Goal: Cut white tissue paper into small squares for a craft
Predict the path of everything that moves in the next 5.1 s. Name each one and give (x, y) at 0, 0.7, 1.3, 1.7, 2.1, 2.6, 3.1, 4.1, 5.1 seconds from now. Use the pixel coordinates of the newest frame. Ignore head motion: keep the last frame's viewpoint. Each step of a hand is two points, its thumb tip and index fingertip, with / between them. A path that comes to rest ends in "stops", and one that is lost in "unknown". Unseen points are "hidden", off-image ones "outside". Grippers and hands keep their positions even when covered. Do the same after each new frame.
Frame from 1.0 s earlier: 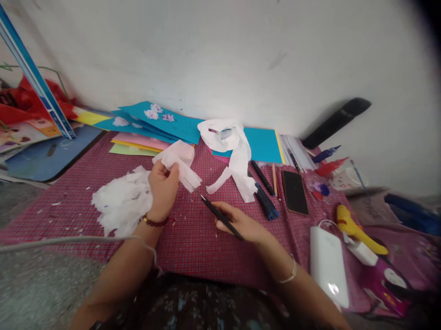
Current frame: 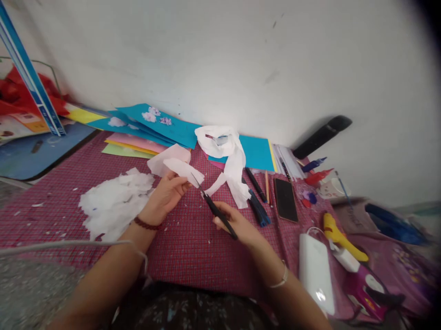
folded white tissue strip: (185, 171) (181, 166) (188, 169) (183, 167) (189, 168) (188, 168) (185, 172) (196, 174) (191, 178)
left hand: (190, 178)/(186, 169) (193, 178)/(188, 167) (194, 180)/(192, 173) (193, 178)/(188, 168) (196, 182)/(190, 170) (194, 182)/(190, 168) (186, 174)/(187, 177) (196, 181)/(193, 183) (192, 179)/(192, 182)

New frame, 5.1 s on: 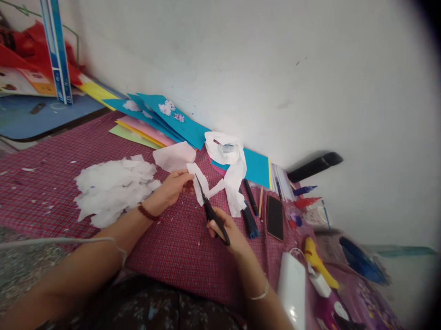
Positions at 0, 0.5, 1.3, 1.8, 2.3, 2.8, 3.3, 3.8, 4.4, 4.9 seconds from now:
black-handled scissors: (209, 210) (212, 211) (212, 210) (212, 209) (211, 210) (210, 209) (215, 209) (226, 208) (207, 225) (217, 236)
folded white tissue strip: (196, 177) (198, 175) (199, 180) (199, 181) (198, 183) (197, 186) (199, 187) (194, 180) (172, 167) (202, 204)
left hand: (197, 178)/(196, 180) (200, 180)/(198, 184) (196, 181)/(196, 196) (197, 181)/(196, 194) (197, 179)/(193, 184) (196, 181)/(192, 184) (200, 183)/(194, 187) (194, 177)/(190, 177) (177, 153)/(186, 162) (206, 187)/(209, 194)
right hand: (209, 221)/(204, 213) (214, 223)/(206, 214) (213, 223)/(205, 212) (211, 221)/(204, 212) (210, 223)/(203, 211) (208, 223)/(202, 214) (211, 224)/(204, 218) (213, 218)/(208, 213) (205, 237)/(199, 224) (211, 213)/(211, 210)

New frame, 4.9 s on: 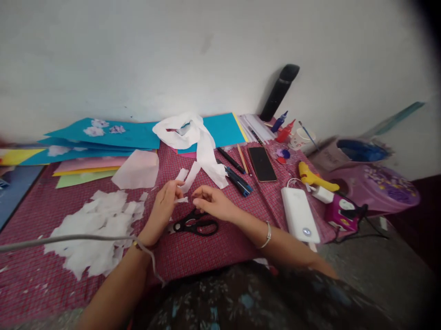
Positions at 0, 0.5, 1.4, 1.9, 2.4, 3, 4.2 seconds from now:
folded white tissue strip: (181, 199) (189, 205) (195, 200) (194, 196) (198, 190) (195, 198) (191, 193)
left hand: (174, 183)/(184, 186) (184, 188)/(190, 189) (195, 202)/(194, 204) (195, 197)/(194, 202) (191, 203)/(196, 203) (195, 200)/(193, 207) (186, 191)/(184, 195)
right hand: (191, 202)/(193, 199) (196, 205)/(194, 205) (198, 199)/(199, 199) (193, 199)/(197, 197) (206, 180)/(211, 186) (194, 199)/(199, 198) (204, 184)/(209, 186)

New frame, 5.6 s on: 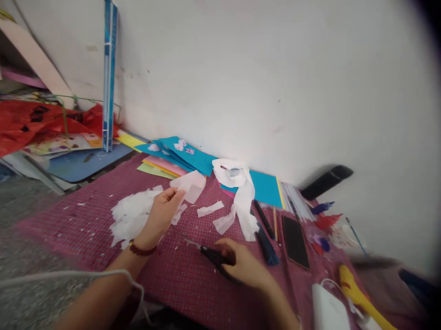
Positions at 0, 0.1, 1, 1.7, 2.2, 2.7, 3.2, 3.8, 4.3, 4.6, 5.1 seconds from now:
black-handled scissors: (211, 255) (211, 247) (151, 241) (142, 248) (155, 242) (147, 253) (151, 251) (223, 265) (242, 269) (233, 271) (175, 258)
folded white tissue strip: (177, 194) (170, 196) (137, 221) (138, 220) (138, 221) (140, 222) (139, 220) hidden hidden hidden hidden
white tissue strip: (210, 209) (210, 209) (210, 209) (210, 209) (210, 209) (210, 209) (210, 209) (209, 207) (211, 196) (192, 210) (155, 223)
left hand: (186, 192)/(182, 198) (176, 196)/(171, 203) (137, 224)/(134, 228) (138, 220)/(133, 229) (136, 224)/(133, 225) (140, 220)/(137, 224) (140, 219)/(137, 222) (202, 211)/(202, 207) (221, 202)/(215, 202) (204, 215)/(196, 214) (156, 226)/(148, 227)
right hand: (219, 271)/(212, 247) (214, 276)/(207, 243) (163, 256)/(164, 237) (158, 264)/(159, 247) (167, 256)/(169, 239) (161, 270)/(164, 257) (169, 267)/(165, 266) (236, 282)/(216, 289) (250, 285)/(227, 284) (241, 293)/(218, 285) (181, 278)/(171, 268)

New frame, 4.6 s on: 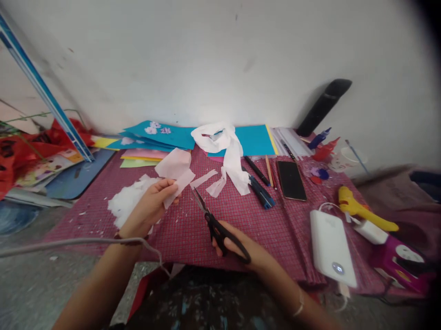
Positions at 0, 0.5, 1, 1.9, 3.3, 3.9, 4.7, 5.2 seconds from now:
black-handled scissors: (214, 225) (164, 229) (157, 225) (156, 227) (172, 227) (225, 224) (187, 238) (153, 243)
white tissue strip: (180, 186) (134, 211) (124, 212) (118, 212) hidden hidden hidden hidden
thin white tissue strip: (204, 179) (204, 179) (204, 179) (204, 179) (204, 179) (207, 175) (159, 204) (127, 217)
left hand: (181, 187)/(176, 189) (139, 211)/(135, 214) (132, 208)/(132, 210) (129, 211)/(128, 214) (129, 198)/(126, 182) (207, 177)/(204, 171) (159, 215)/(154, 217) (129, 224)/(128, 225)
right hand: (224, 240)/(212, 239) (164, 245)/(167, 239) (152, 237)/(159, 233) (151, 243)/(157, 235) (183, 235)/(173, 242) (237, 238)/(225, 244) (195, 255)/(189, 255) (150, 258)/(159, 256)

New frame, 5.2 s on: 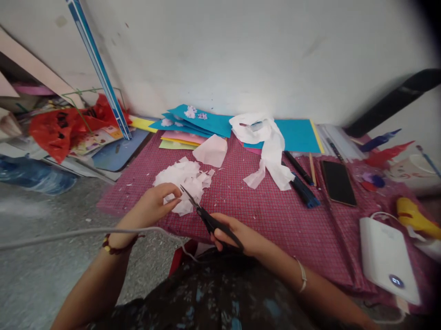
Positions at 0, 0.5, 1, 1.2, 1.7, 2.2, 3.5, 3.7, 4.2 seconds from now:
black-handled scissors: (208, 220) (208, 210) (208, 211) (207, 209) (207, 212) (204, 213) (292, 226) (293, 227) (259, 215)
thin white tissue strip: (176, 193) (173, 183) (180, 177) (182, 179) (173, 177) (181, 181) hidden hidden hidden
curved white tissue strip: (255, 178) (255, 178) (255, 178) (255, 178) (255, 178) (255, 178) (262, 166) (259, 168) (235, 174)
left hand: (180, 199)/(179, 201) (173, 190)/(173, 177) (181, 182)/(179, 169) (184, 184)/(183, 172) (173, 179)/(168, 169) (186, 183)/(181, 172) (265, 173)/(262, 170) (261, 168)/(258, 169) (238, 178)/(231, 179)
right hand: (214, 233)/(209, 233) (210, 219)/(208, 219) (218, 222)/(210, 226) (214, 219)/(209, 221) (214, 224)/(209, 227) (206, 223)/(206, 223) (314, 241)/(275, 233) (317, 242)/(277, 235) (277, 225)/(253, 231)

